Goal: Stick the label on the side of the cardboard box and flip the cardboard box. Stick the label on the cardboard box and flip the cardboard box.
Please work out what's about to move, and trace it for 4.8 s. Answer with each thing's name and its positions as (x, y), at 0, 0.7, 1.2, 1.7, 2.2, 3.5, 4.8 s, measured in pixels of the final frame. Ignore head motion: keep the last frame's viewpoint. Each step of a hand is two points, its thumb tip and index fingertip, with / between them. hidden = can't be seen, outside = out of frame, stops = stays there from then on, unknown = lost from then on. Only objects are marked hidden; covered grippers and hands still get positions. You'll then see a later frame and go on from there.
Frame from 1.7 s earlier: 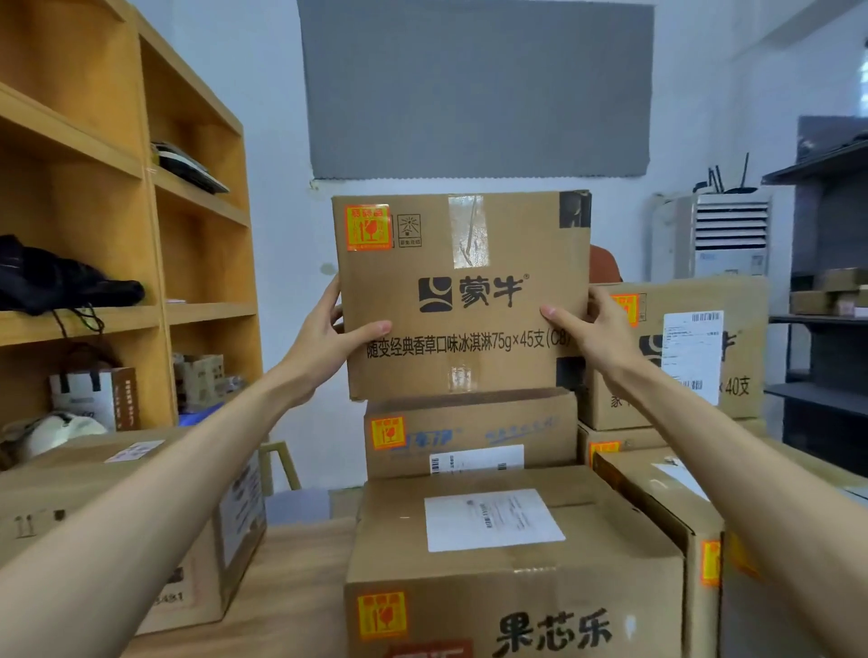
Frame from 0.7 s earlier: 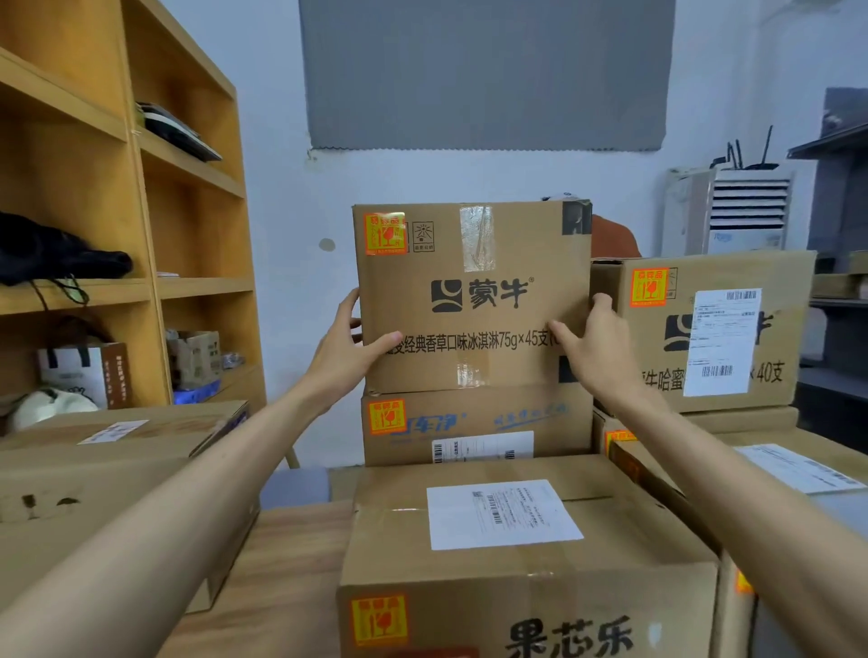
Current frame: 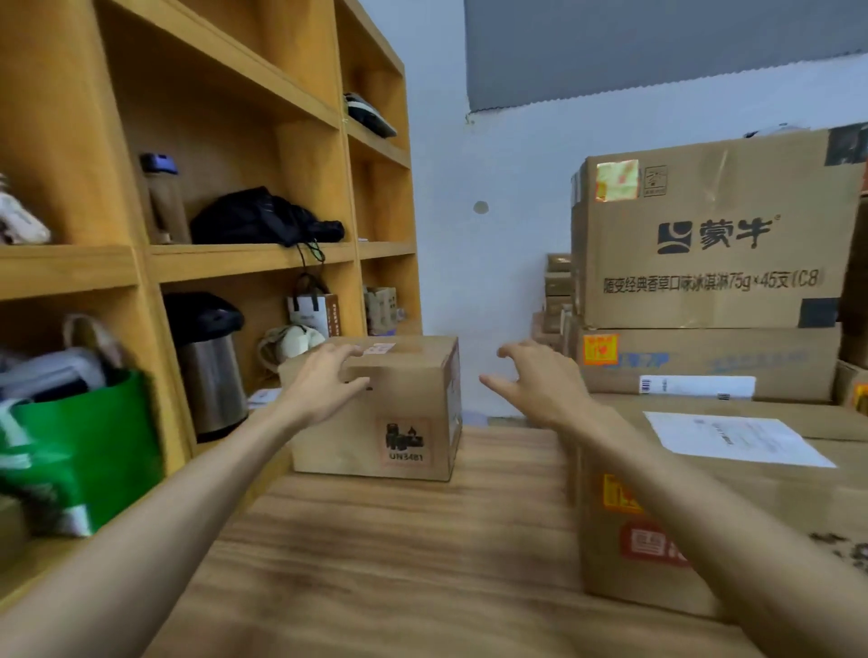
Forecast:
UN3481 cardboard box: (380, 410) (372, 413) (388, 431) (429, 494) (457, 528) (440, 535) (440, 535)
left hand: (370, 376)/(361, 351) (299, 394)/(282, 356) (307, 406)/(280, 364) (321, 463)/(303, 407) (334, 505)/(303, 433) outside outside
right hand: (480, 370)/(499, 351) (406, 394)/(423, 354) (438, 399)/(454, 378) (511, 463)/(537, 412) (568, 495)/(584, 439) outside outside

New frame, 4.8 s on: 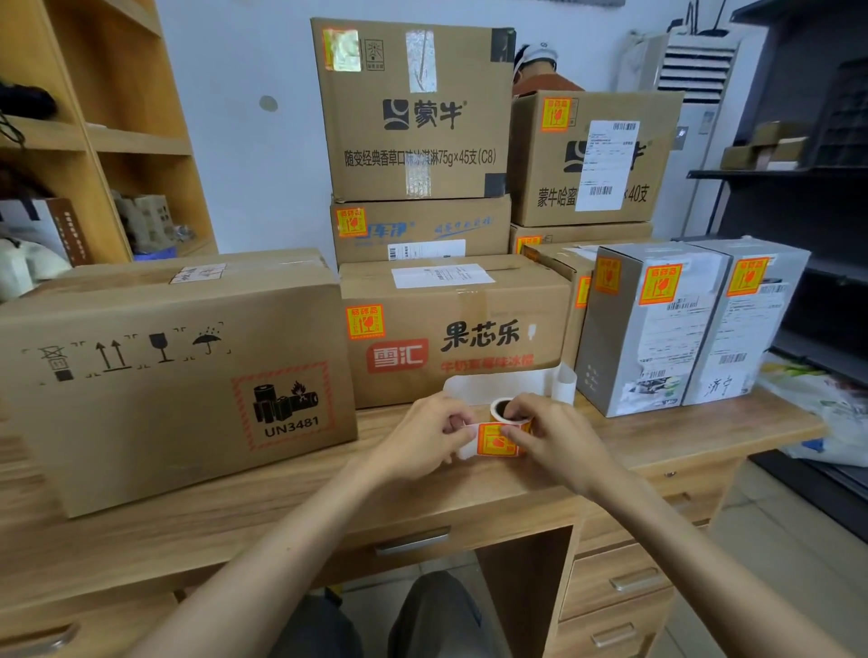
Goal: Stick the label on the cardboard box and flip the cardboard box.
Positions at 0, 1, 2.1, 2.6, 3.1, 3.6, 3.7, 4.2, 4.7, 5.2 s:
orange fragile label: (496, 440) (491, 446) (486, 448) (490, 438) (534, 433) (462, 382) (439, 383) (325, 368) (192, 371) (31, 363)
left hand: (474, 423)/(472, 430) (479, 427)/(487, 435) (481, 426)/(493, 430) (472, 420)/(480, 421) (465, 410)/(475, 410) (448, 368)/(450, 375) (435, 357)/(436, 377) (302, 361)/(308, 370) (165, 369)/(170, 371) (9, 364)/(2, 369)
right hand: (501, 429)/(506, 421) (483, 437)/(499, 442) (485, 432)/(492, 440) (498, 436)/(497, 444) (558, 428)/(556, 443) (482, 386)/(488, 399) (448, 384)/(456, 392) (350, 356)/(358, 365) (212, 370)/(217, 380) (59, 358)/(71, 372)

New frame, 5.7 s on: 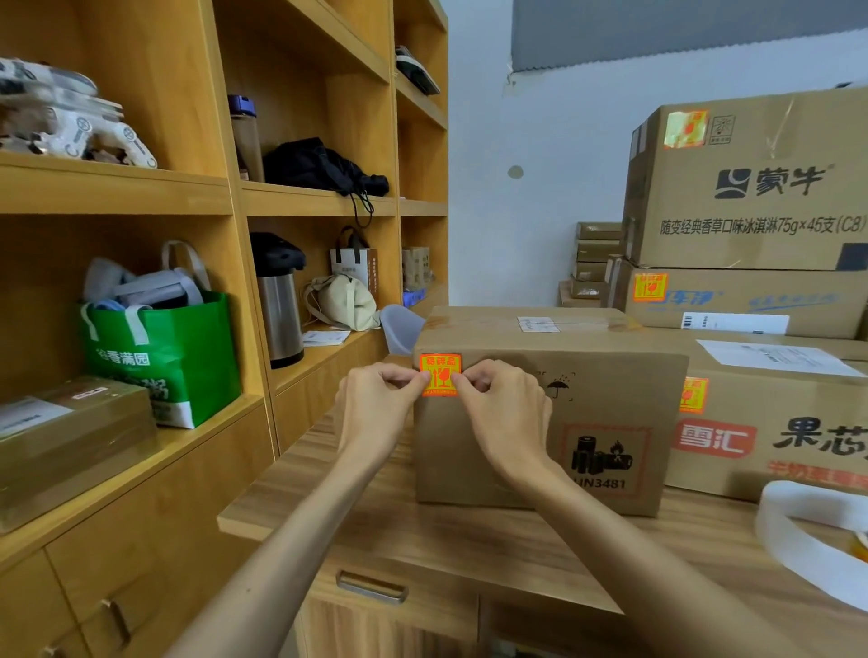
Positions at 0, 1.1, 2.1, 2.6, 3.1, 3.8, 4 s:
UN3481 cardboard box: (548, 412) (548, 412) (548, 412) (548, 412) (552, 417) (474, 418) (476, 415)
orange fragile label: (439, 374) (452, 382) (453, 383) (454, 385) (454, 391) (496, 383) hidden
left hand: (427, 368)/(424, 373) (435, 363)/(430, 342) (456, 397)/(428, 354) (442, 381)/(431, 354) (436, 392)/(425, 355) (374, 322)/(361, 304) (405, 342)/(406, 327)
right hand: (461, 366)/(465, 378) (467, 361)/(484, 350) (469, 397)/(493, 353) (470, 372)/(491, 355) (461, 384)/(472, 352) (460, 384)/(484, 349) (522, 383)/(525, 338)

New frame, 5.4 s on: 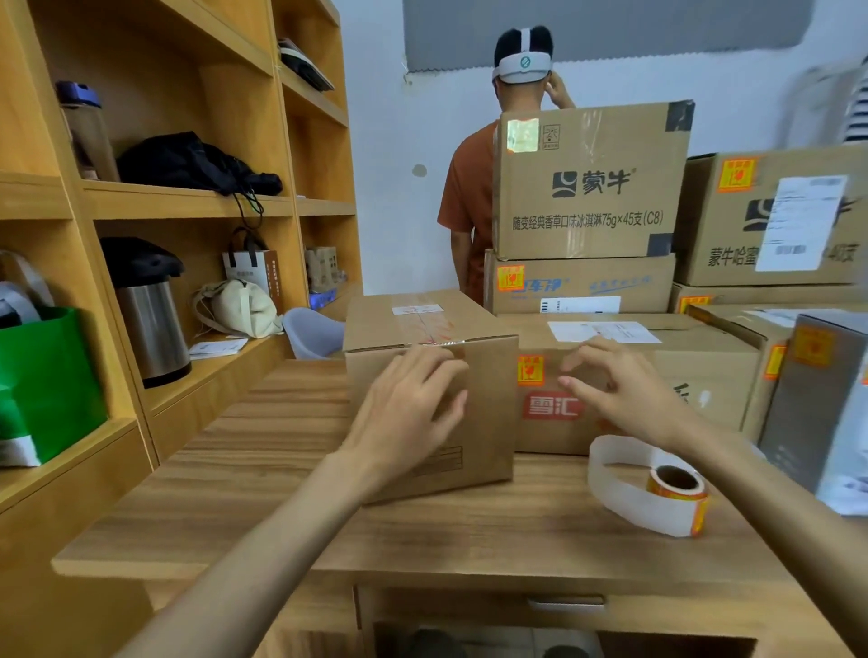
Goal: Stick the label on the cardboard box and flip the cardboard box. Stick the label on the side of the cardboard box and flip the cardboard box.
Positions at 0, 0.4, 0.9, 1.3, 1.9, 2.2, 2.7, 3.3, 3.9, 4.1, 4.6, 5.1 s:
roll of orange fragile labels: (677, 498) (678, 496) (671, 494) (652, 496) (649, 494) stops
orange fragile label: hidden hidden (676, 510) (625, 507) (622, 505) (622, 508) (618, 513) (624, 515) (657, 509) (681, 514) (637, 451) (582, 418)
left hand: (460, 391)/(459, 368) (636, 489)/(638, 462) (632, 493)/(627, 499) (580, 476)/(576, 479) (600, 483)/(599, 490) (600, 486)/(600, 497) (602, 487)/(614, 504) (607, 486)/(619, 498) (595, 472)/(607, 480) (598, 471)/(608, 477) (623, 434)/(620, 459) (563, 409)/(566, 422)
right hand: (561, 382)/(559, 377) (690, 472)/(693, 465) (687, 505)/(673, 488) (645, 503)/(640, 488) (645, 495)/(639, 486) (634, 496)/(646, 481) (607, 501)/(630, 511) (616, 495)/(631, 508) (671, 505)/(686, 519) (701, 517)/(716, 529) (671, 470)/(686, 482) (604, 431)/(620, 442)

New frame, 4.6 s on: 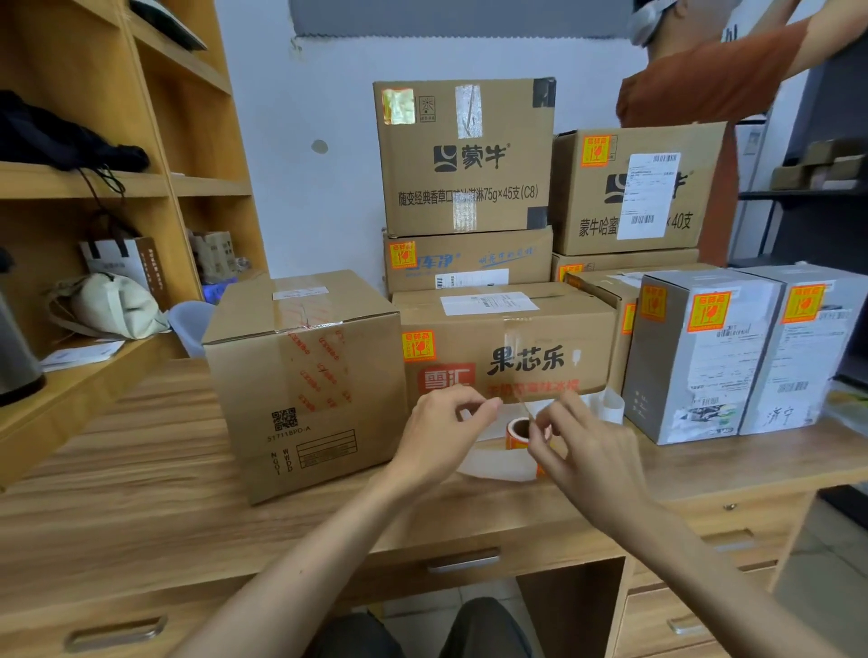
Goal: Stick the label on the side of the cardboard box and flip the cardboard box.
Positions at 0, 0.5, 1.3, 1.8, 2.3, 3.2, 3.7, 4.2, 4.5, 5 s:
orange fragile label: (507, 411) (455, 386) (264, 383) (246, 370) (245, 368) (249, 370) (255, 372) (254, 367) (252, 368) (237, 369)
left hand: (495, 397)/(495, 420) (438, 381)/(442, 392) (243, 380)/(246, 391) (227, 363)/(223, 380) (226, 361)/(221, 374) (234, 352)/(223, 330) (244, 352)/(226, 344) (257, 380)/(222, 333) (247, 381)/(222, 332) (221, 366)/(213, 334)
right hand: (535, 425)/(547, 433) (473, 397)/(490, 405) (287, 379)/(293, 388) (269, 362)/(273, 375) (269, 359)/(275, 373) (260, 350)/(271, 325) (264, 347)/(277, 328) (260, 377)/(279, 325) (266, 382)/(279, 324) (273, 343)/(282, 311)

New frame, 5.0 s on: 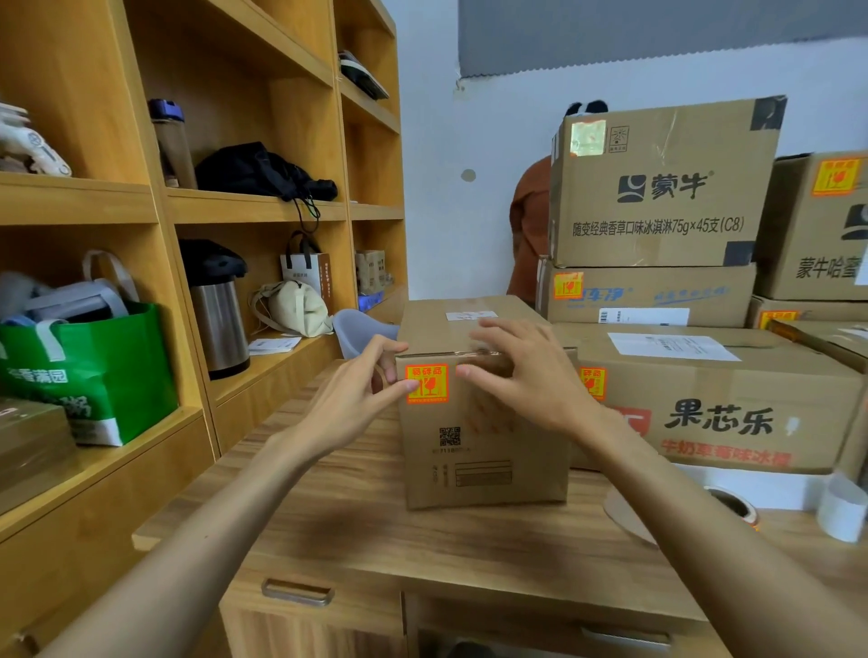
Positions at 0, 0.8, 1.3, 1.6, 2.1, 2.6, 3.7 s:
UN3481 cardboard box: (484, 407) (436, 408) (420, 411) (422, 413) (408, 381) (517, 255) (791, 260)
orange fragile label: hidden (391, 386) (325, 380) (326, 380) (304, 318) (409, 173) (677, 189)
left hand: (414, 378)/(409, 347) (356, 368)/(363, 336) (329, 390)/(308, 337) (353, 437)/(316, 377) (327, 392)/(302, 335) (419, 262)/(389, 194) (715, 257)/(632, 195)
right hand: (464, 364)/(469, 334) (381, 369)/(394, 344) (513, 356)/(552, 339) (500, 423)/(517, 389) (498, 370)/(509, 343) (622, 270)/(629, 249) outside

